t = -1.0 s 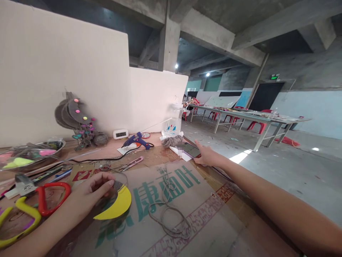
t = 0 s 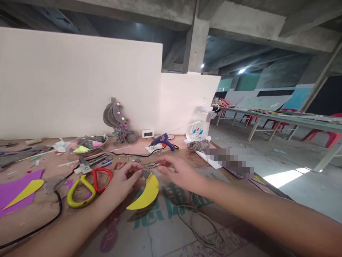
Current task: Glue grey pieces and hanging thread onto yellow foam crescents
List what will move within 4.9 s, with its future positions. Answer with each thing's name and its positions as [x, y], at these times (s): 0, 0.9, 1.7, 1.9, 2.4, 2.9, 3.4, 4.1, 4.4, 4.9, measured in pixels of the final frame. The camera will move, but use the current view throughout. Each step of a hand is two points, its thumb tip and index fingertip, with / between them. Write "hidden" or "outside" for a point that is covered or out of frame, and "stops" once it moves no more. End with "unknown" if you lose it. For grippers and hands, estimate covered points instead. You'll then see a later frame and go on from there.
blue hot glue gun: [163, 141] [163, 141] [163, 141] [163, 141] [163, 141] [163, 141] [163, 141] [162, 139] [161, 139] [172, 141]
left hand: [144, 170]/[142, 169] [146, 173]/[142, 178] [146, 171]/[141, 179] [146, 173]/[141, 181] [146, 172]/[142, 179] stops
right hand: [159, 168]/[156, 163] [152, 178]/[154, 181] [155, 172]/[154, 174] [156, 171]/[156, 174] [156, 168]/[155, 172] [156, 172]/[159, 181] [165, 153]/[165, 154] [167, 146]/[168, 138] [161, 145]/[165, 140] [167, 147]/[164, 148]

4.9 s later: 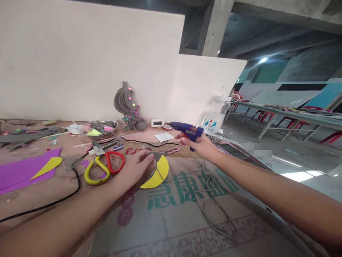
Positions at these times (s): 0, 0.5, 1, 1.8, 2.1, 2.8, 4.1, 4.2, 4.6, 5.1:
blue hot glue gun: [187, 131] [192, 157] [184, 166] [182, 169] [182, 169] [181, 169] [182, 169] [182, 169] [183, 168] [184, 166]
right hand: [182, 136]/[178, 137] [188, 163]/[187, 167] [180, 173]/[183, 171] [177, 177]/[190, 174] [178, 177]/[188, 174] [177, 176]/[188, 174] [177, 177]/[188, 174] [177, 176]/[189, 174] [178, 175]/[188, 171] [179, 172]/[187, 170]

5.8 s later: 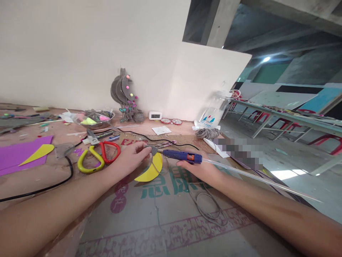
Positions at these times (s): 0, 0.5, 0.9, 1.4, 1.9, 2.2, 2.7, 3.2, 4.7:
blue hot glue gun: [181, 156] [181, 156] [184, 149] [179, 122] [166, 123] stops
right hand: [176, 162]/[180, 160] [176, 161]/[177, 156] [180, 154]/[181, 155] [177, 126]/[177, 131] [166, 127]/[170, 127] [171, 130]/[173, 124] [159, 156]/[163, 154] [164, 159]/[162, 159] [166, 152]/[164, 153]

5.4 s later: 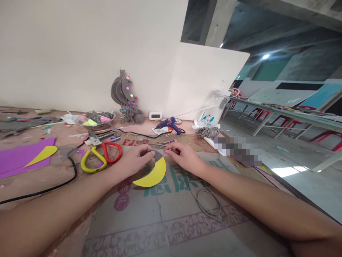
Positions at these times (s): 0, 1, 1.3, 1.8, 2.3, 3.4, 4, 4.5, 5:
yellow foam crescent with grey piece: [153, 171] [152, 169] [153, 169] [154, 171] [154, 170] [159, 174] [155, 175] [151, 174] [151, 174]
left hand: [155, 152]/[152, 160] [155, 150]/[151, 158] [156, 150]/[152, 158] [156, 153]/[153, 160] [157, 151]/[153, 160] [159, 155]/[158, 156] stops
right hand: [166, 151]/[165, 152] [166, 152]/[160, 147] [164, 154]/[162, 153] [164, 153]/[164, 155] [167, 148]/[162, 150] [163, 155]/[164, 159] [162, 157]/[164, 161] [174, 144]/[165, 137] [174, 144]/[169, 143]

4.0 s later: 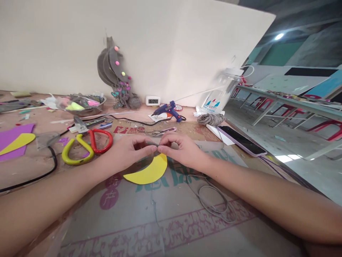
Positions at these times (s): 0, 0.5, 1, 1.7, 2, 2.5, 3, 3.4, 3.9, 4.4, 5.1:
yellow foam crescent with grey piece: [150, 167] [146, 166] [146, 166] [145, 166] [146, 165] [149, 163] [147, 160] [146, 162] stops
small metal thread snips: [163, 131] [163, 131] [166, 130] [168, 122] [170, 137] [176, 152] [175, 143] [168, 142] [163, 147] stops
left hand: [156, 148]/[156, 149] [155, 146]/[153, 151] [156, 145]/[152, 152] [155, 144]/[152, 152] [155, 144]/[152, 152] [155, 144]/[151, 150] [154, 144]/[149, 154] stops
right hand: [159, 146]/[161, 151] [174, 131]/[164, 124] [174, 131]/[168, 130] [180, 128]/[173, 125] [178, 144]/[169, 137] [164, 154]/[166, 153] [172, 147]/[171, 144] [173, 145]/[165, 135] [172, 148]/[164, 141] stops

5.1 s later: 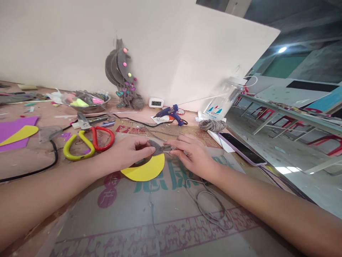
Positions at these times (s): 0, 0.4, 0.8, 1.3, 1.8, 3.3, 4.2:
small metal thread snips: [166, 148] [165, 149] [165, 150] [169, 145] [166, 149] [166, 149] [179, 153]
left hand: [155, 148]/[149, 157] [156, 149]/[148, 158] [156, 150]/[149, 158] [156, 149]/[148, 158] [155, 149]/[149, 158] [156, 150]/[147, 158] [156, 143]/[156, 139]
right hand: [172, 151]/[165, 144] [172, 151]/[164, 144] [171, 152]/[164, 145] [173, 149]/[165, 142] [172, 151]/[165, 144] [171, 151]/[164, 146] [167, 154]/[168, 159]

